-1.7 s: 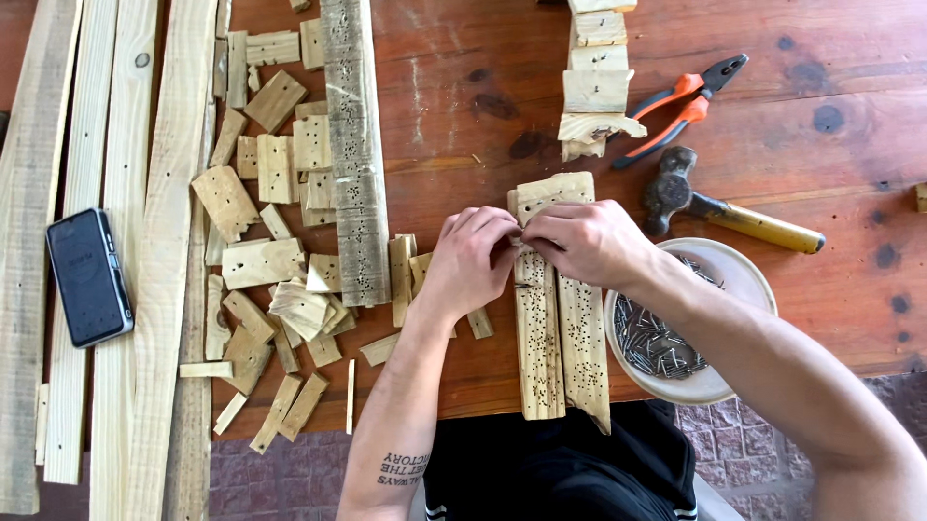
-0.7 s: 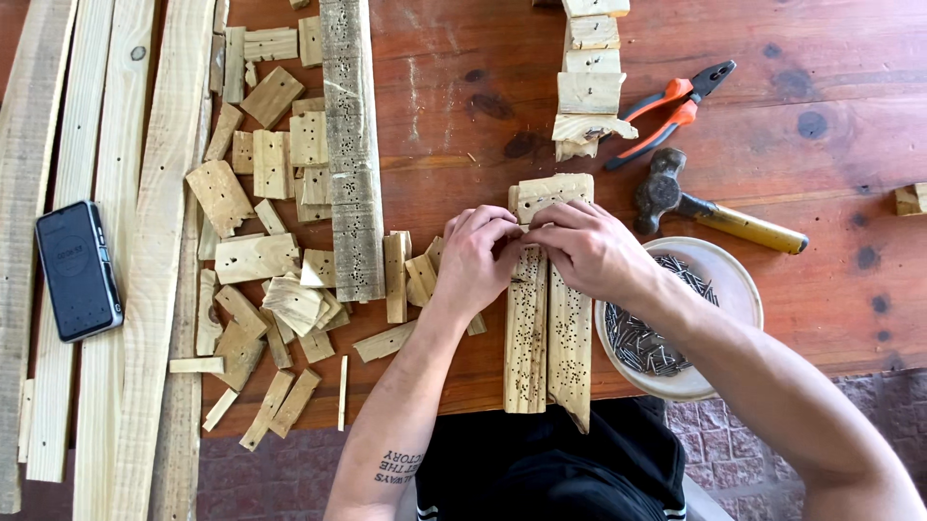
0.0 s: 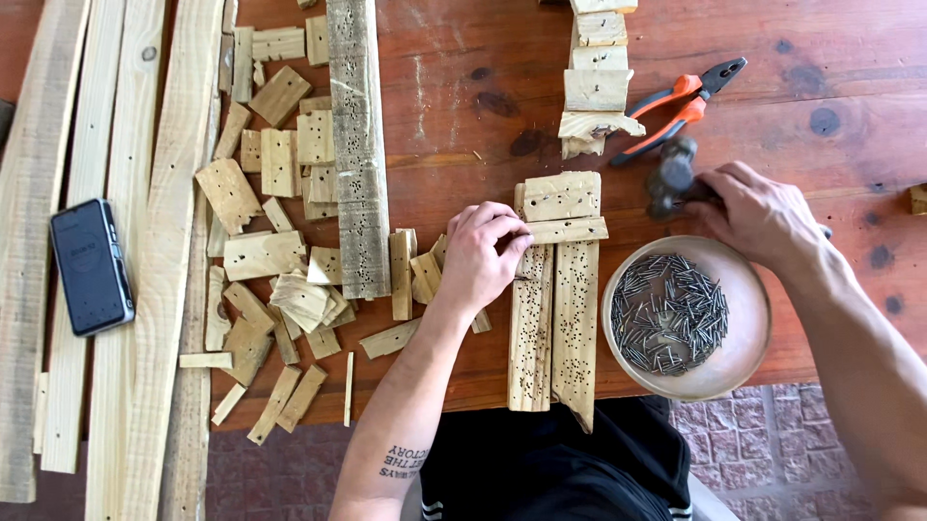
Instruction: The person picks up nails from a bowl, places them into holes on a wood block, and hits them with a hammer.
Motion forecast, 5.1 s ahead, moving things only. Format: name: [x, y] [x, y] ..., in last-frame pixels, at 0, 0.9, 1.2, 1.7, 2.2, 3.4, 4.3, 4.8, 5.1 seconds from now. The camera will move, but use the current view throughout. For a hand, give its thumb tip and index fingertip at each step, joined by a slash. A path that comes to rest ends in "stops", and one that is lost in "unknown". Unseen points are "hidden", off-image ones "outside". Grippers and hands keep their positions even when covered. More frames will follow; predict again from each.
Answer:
hammer with yellow handle: [710, 192] [596, 246] [601, 248] [600, 253] [609, 313] [625, 290] [584, 264] [607, 266] [603, 267]
left hand: [532, 239]/[526, 236] [526, 240]/[526, 238] [526, 241]/[526, 238] [524, 239]/[526, 236] [531, 237]/[526, 235] [528, 239]/[525, 236] [526, 244]/[524, 229] [531, 325]/[516, 300] [514, 277]/[505, 239]
right hand: [692, 211]/[700, 178] [565, 249]/[599, 250] [578, 250]/[602, 260] [576, 256]/[586, 275] [608, 309]/[598, 333] [620, 297]/[606, 321] [571, 262]/[580, 283] [593, 263]/[594, 288] [590, 264]/[592, 288]

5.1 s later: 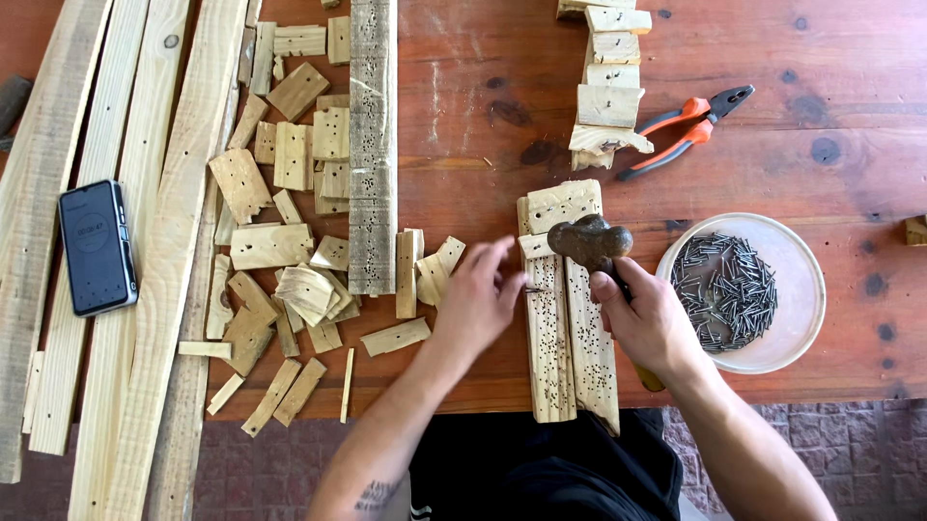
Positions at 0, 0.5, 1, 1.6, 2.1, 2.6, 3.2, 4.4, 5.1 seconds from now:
hammer with yellow handle: [611, 278] [596, 282] [595, 281] [607, 300] [643, 288] [659, 339] [671, 281] stops
white plastic bowl of nails: [742, 294] [742, 294] [742, 294] [742, 294] [742, 294] [742, 294] [792, 278] stops
pale narrow wooden slat: [559, 242] [566, 240] [566, 240] [567, 238] [562, 240] [573, 241] [574, 264] stops
tan narrow wooden slat: [436, 284] [436, 284] [436, 284] [436, 284] [436, 284] [436, 284] hidden [571, 271] [572, 266]
left hand: [522, 283]/[515, 245] [531, 263]/[527, 239] [530, 264]/[526, 237] [528, 264]/[525, 235] [527, 260]/[527, 237] [535, 250]/[532, 250] [459, 278]/[473, 261] [540, 284]/[544, 280] [561, 313]/[553, 284]
right hand: [598, 274]/[599, 298] [575, 279]/[583, 282] [580, 287]/[593, 298] [569, 298]/[582, 289] [628, 296]/[642, 314] [649, 357]/[656, 314] [661, 300]/[677, 265] [591, 309]/[591, 279] [587, 331]/[598, 282]

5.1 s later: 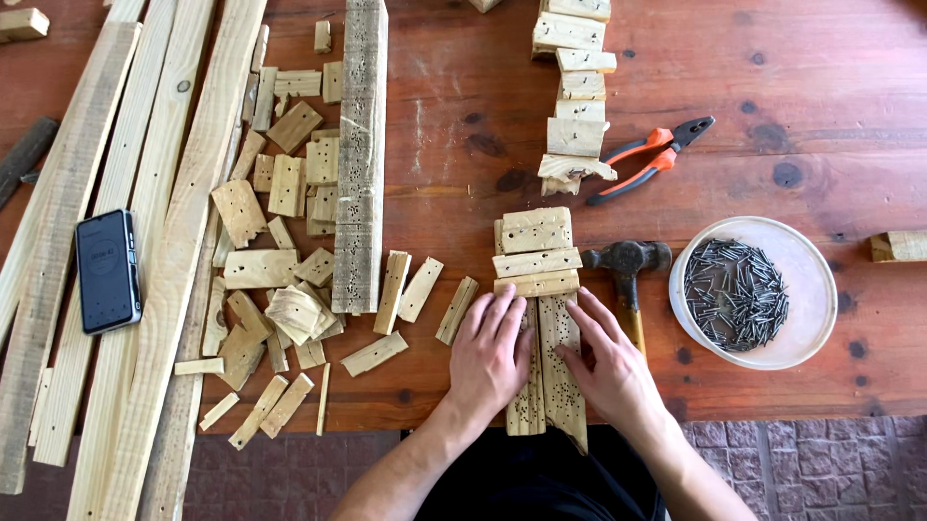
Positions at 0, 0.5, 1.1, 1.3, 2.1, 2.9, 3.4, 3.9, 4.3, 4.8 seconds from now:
white plastic bowl of nails: [753, 292] [753, 292] [753, 292] [753, 292] [696, 339] [670, 351] stops
long wood block riddled with holes: [542, 330] [537, 342] [516, 359] stops
tan narrow wooden slat: [536, 285] [533, 301] [521, 318] stops
left hand: [532, 331]/[525, 304] [523, 347]/[513, 320] [539, 360]/[535, 324] [541, 356]/[538, 323] [543, 351]/[542, 319] [538, 353]/[542, 322] [537, 354]/[542, 323] [534, 349]/[540, 321] [542, 349]/[535, 321] [547, 322]/[543, 319]
right hand: [558, 348]/[567, 302] [557, 364]/[566, 332] [623, 366]/[640, 341] [653, 356]/[674, 325] [576, 376]/[594, 326] [629, 354]/[619, 344] [621, 337]/[628, 335] [596, 328]/[602, 328] [559, 319]/[562, 321] [551, 320]/[561, 317]

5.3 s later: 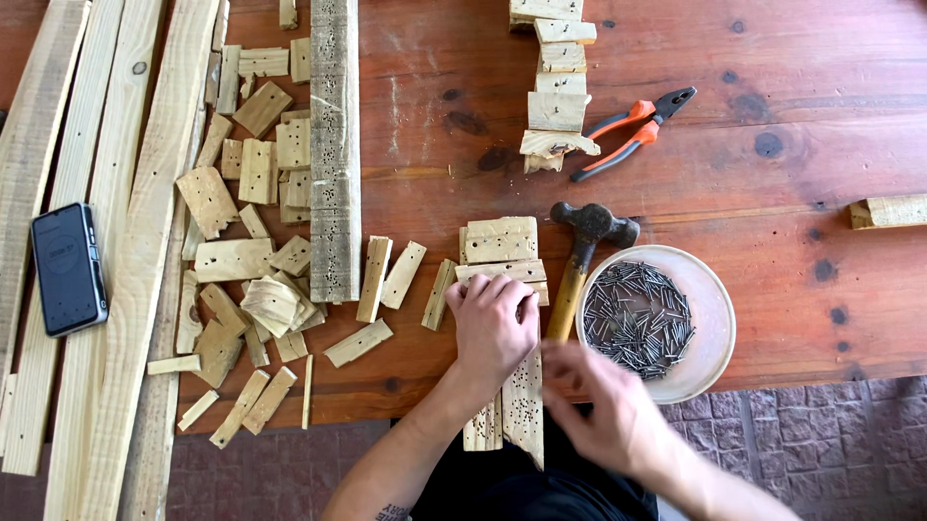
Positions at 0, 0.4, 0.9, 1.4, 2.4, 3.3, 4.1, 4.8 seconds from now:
hammer with yellow handle: [575, 266] [575, 266] [579, 260] [592, 261] [598, 333] [584, 331] [635, 330] [604, 307]
white plastic bowl of nails: [655, 324] [699, 293] [713, 283] stops
left hand: [532, 294]/[530, 301] [534, 298]/[531, 302] [537, 301]/[527, 303] [533, 299]/[529, 302] [530, 296]/[529, 300] [509, 308]/[505, 299] stops
right hand: [545, 394]/[542, 356] [577, 348]/[582, 336] [568, 266]/[606, 227] [578, 267]/[604, 235] [584, 344]/[582, 308] [568, 347]/[578, 290] [617, 346]/[611, 357] [592, 330]/[614, 280]

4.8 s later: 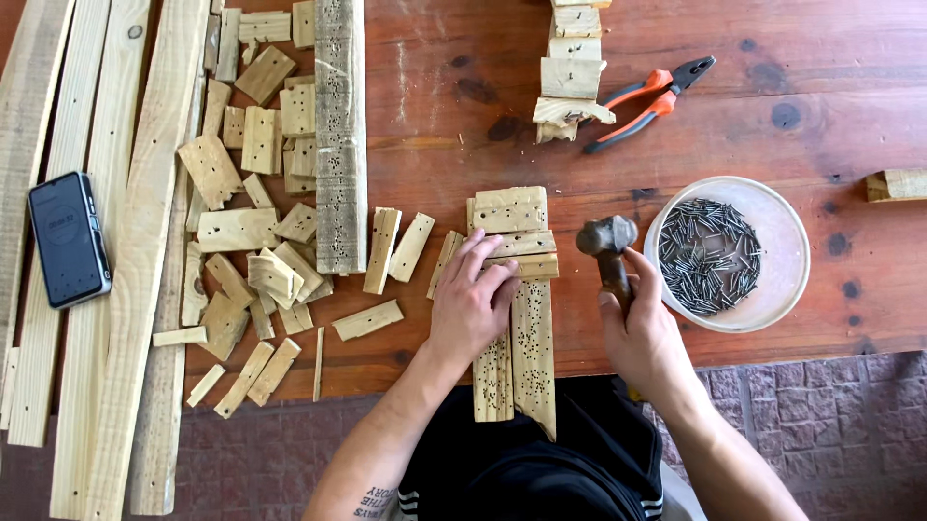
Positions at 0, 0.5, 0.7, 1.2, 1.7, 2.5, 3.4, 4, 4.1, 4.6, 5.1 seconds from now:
hammer with yellow handle: [616, 279] [604, 255] [599, 270] stops
white plastic bowl of nails: [727, 255] [727, 255] [727, 255] [733, 277] [715, 273] stops
tan narrow wooden slat: [517, 266] [527, 261] [530, 260] [535, 261] [539, 263] [537, 262] [518, 263] hidden hidden hidden [521, 264]
small steel nail: hidden hidden hidden hidden hidden hidden [519, 265] [492, 262] stops
left hand: [521, 278]/[516, 266] [532, 273]/[524, 262] [532, 272]/[528, 258] [535, 275]/[527, 264] [537, 276]/[530, 261] [534, 275]/[528, 262] [499, 271]/[497, 261] [492, 273]/[491, 263] [492, 273]/[491, 263] [494, 268]/[493, 267] [493, 265]/[489, 265]
right hand: [604, 302]/[626, 252] [592, 278]/[616, 235] [586, 295]/[604, 259] [622, 317]/[653, 273] [692, 284]/[689, 269] [664, 298]/[668, 290] [529, 267]/[522, 262] [500, 263]/[497, 263] [497, 263]/[495, 264] [497, 272]/[491, 263] [594, 355]/[591, 349]

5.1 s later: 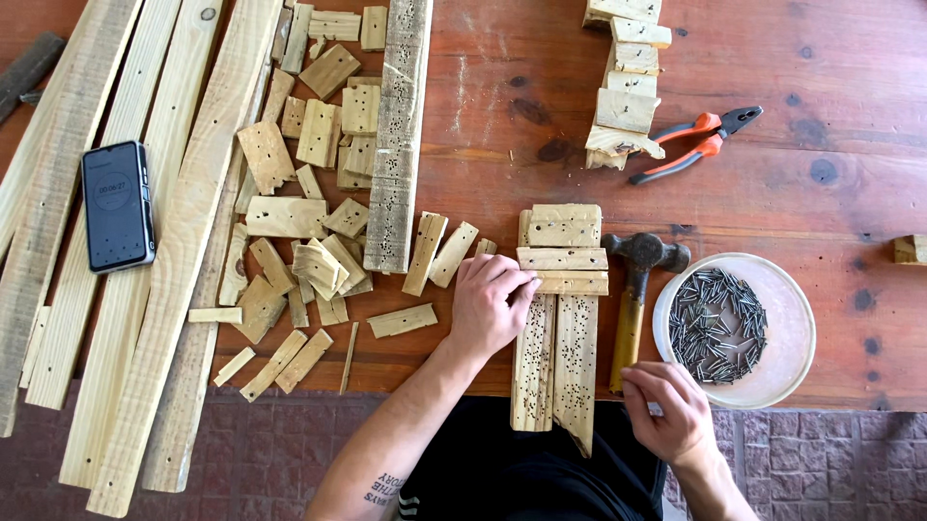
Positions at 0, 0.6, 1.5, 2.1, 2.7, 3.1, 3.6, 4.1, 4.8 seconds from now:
hammer with yellow handle: [634, 294] [634, 294] [641, 310] [585, 320] [636, 297] [643, 292] [640, 288] [570, 316] [618, 324]
left hand: [537, 280]/[532, 279] [537, 279]/[537, 275] [534, 279]/[535, 282] [533, 280]/[531, 285] [528, 279]/[532, 254] [536, 285]/[532, 253] [529, 298]/[533, 256] stops
right hand: [628, 380]/[626, 373] [637, 315]/[661, 292] [632, 326]/[621, 293] [578, 331]/[575, 342] [627, 304]/[617, 309] [633, 292]/[626, 276] [633, 290]/[625, 268] [561, 325]/[556, 298] [606, 342]/[599, 334]

